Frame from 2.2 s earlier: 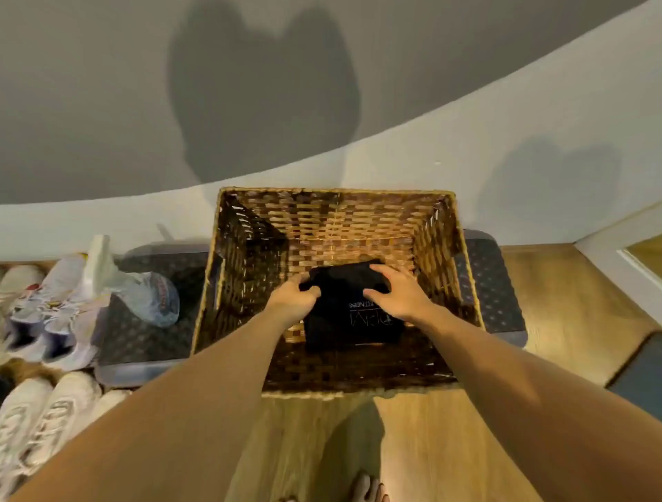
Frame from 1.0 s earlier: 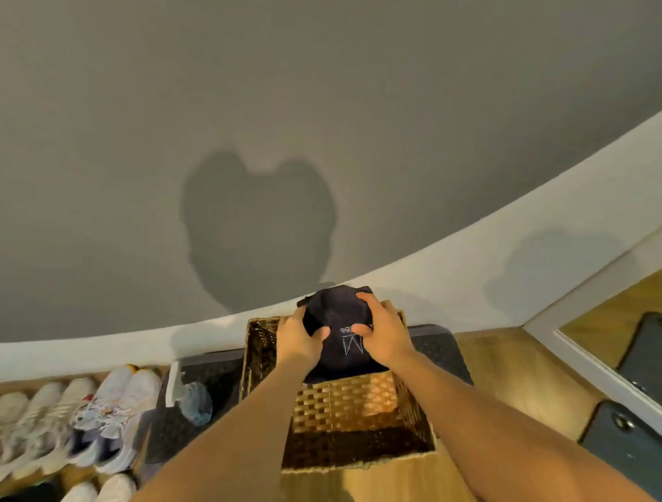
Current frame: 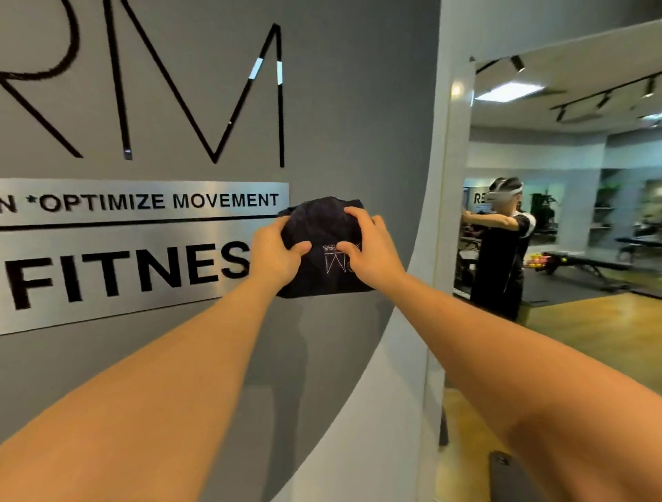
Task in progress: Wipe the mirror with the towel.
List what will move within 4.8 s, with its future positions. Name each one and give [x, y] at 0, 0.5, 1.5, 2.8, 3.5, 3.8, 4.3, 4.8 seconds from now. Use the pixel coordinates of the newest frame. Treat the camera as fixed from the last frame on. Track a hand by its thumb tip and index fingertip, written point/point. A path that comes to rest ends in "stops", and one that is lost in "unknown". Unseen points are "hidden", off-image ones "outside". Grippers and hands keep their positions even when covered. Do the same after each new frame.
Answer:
black folded towel: [324, 247] [524, 226] [500, 195] [485, 187] [486, 152] [489, 122] [493, 87] [501, 83]
left hand: [309, 242]/[293, 220] [510, 220]/[492, 194] [488, 192]/[480, 175] [476, 196]/[479, 176] [480, 157]/[480, 136] [484, 126]/[484, 104] [487, 87]/[488, 66] [498, 82]/[499, 61]
right hand: [341, 242]/[346, 210] [562, 222]/[573, 179] [514, 194]/[521, 171] [480, 196]/[488, 175] [485, 156]/[490, 134] [488, 124]/[493, 102] [492, 86]/[496, 65] [504, 81]/[507, 61]

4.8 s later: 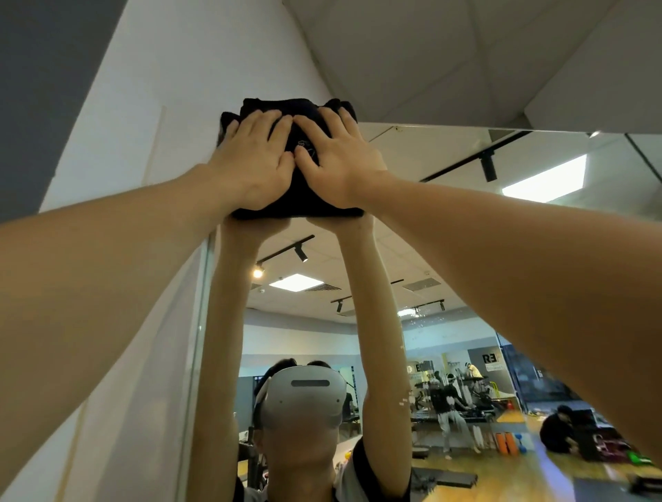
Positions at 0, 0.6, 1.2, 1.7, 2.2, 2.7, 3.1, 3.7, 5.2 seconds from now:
black folded towel: [293, 158] [423, 158] [559, 157] [604, 157] [652, 204] [657, 224] [625, 223] [520, 217] [290, 209]
left hand: [287, 150]/[282, 115] [421, 151]/[411, 119] [562, 152]/[548, 122] [614, 152]/[599, 124] outside/[635, 176] [657, 232]/[639, 192] [621, 228]/[604, 189] [516, 225]/[496, 184] [267, 211]/[261, 169]
right hand: [298, 144]/[299, 114] [434, 148]/[427, 120] [581, 149]/[563, 124] [629, 150]/[609, 127] outside/[653, 173] outside/[658, 187] [640, 225]/[626, 185] [525, 219]/[521, 178] [276, 209]/[288, 164]

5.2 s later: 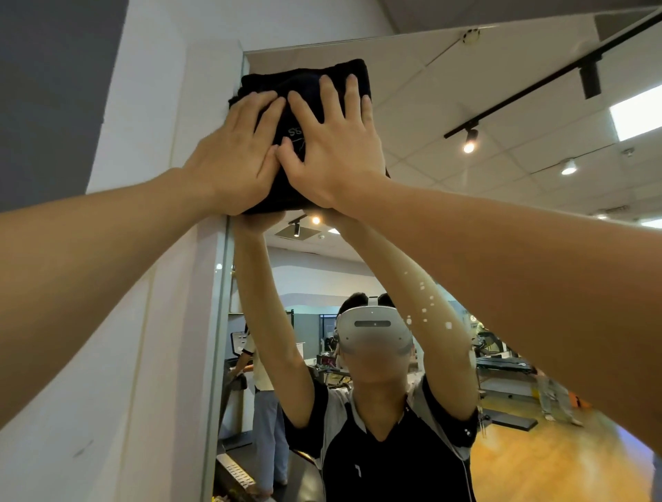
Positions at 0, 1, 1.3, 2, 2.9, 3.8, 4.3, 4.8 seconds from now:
black folded towel: [303, 140] [298, 231] [311, 239] [493, 246] [639, 169] outside outside outside
left hand: [277, 142]/[274, 100] [273, 255]/[266, 199] [291, 264]/[284, 205] [481, 279]/[465, 215] [623, 183]/[610, 123] outside outside outside
right hand: [287, 139]/[299, 91] [289, 251]/[302, 192] [310, 258]/[320, 198] [501, 268]/[502, 203] [652, 173]/[649, 116] outside outside outside

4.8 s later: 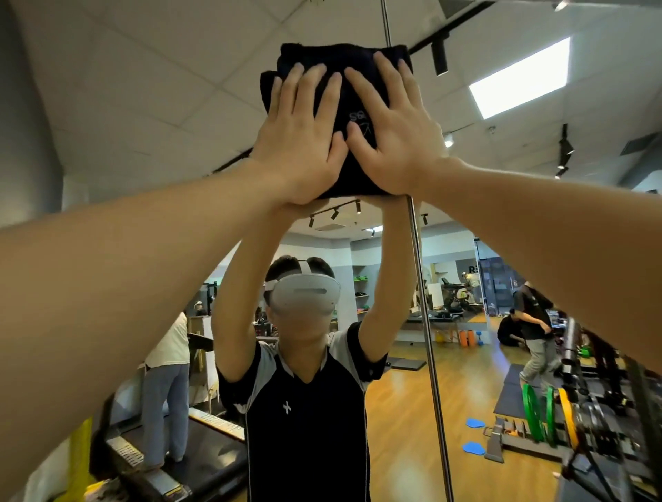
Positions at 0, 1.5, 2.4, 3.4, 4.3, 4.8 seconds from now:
black folded towel: [341, 121] [358, 272] [284, 293] outside outside outside
left hand: [335, 130]/[326, 75] [350, 305]/[339, 240] [264, 328]/[261, 259] outside outside outside
right hand: [351, 123]/[357, 67] [367, 295]/[376, 235] [287, 317]/[299, 250] outside/[1, 265] outside outside

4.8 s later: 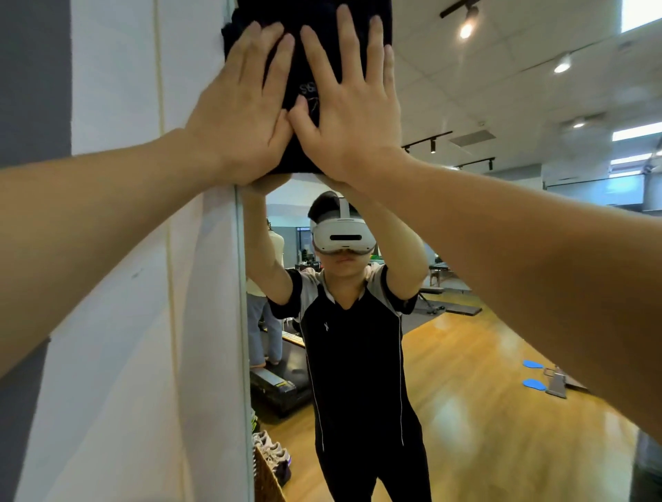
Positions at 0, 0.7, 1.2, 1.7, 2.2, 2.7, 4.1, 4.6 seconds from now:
black folded towel: [308, 81] [323, 219] [473, 273] [499, 143] [490, 275] [661, 211] outside outside
left hand: [290, 98]/[277, 35] [305, 255]/[297, 194] [455, 311]/[457, 247] [472, 168]/[474, 104] [480, 309]/[462, 253] [660, 227]/[654, 162] outside outside
right hand: [305, 98]/[319, 32] [329, 252]/[339, 191] [478, 299]/[494, 243] [496, 169]/[523, 105] [503, 305]/[508, 246] outside outside outside

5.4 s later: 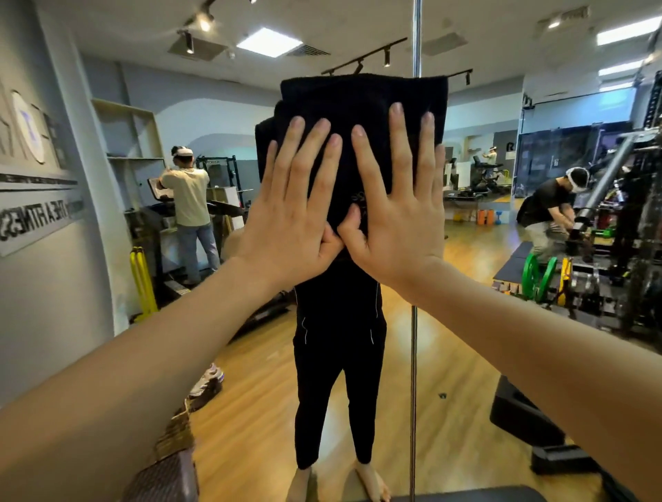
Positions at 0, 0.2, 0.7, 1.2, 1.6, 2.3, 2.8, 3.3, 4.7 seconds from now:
black folded towel: [352, 169] [304, 172] [116, 174] outside outside outside outside [17, 183] [169, 156]
left hand: [341, 202]/[322, 137] [287, 203]/[270, 140] [102, 210]/[66, 142] outside outside outside outside [1, 210]/outside [163, 194]/[142, 130]
right hand: [354, 198]/[368, 127] [304, 203]/[317, 131] [108, 212]/[105, 135] outside outside outside outside [16, 213]/[21, 150] [186, 185]/[193, 126]

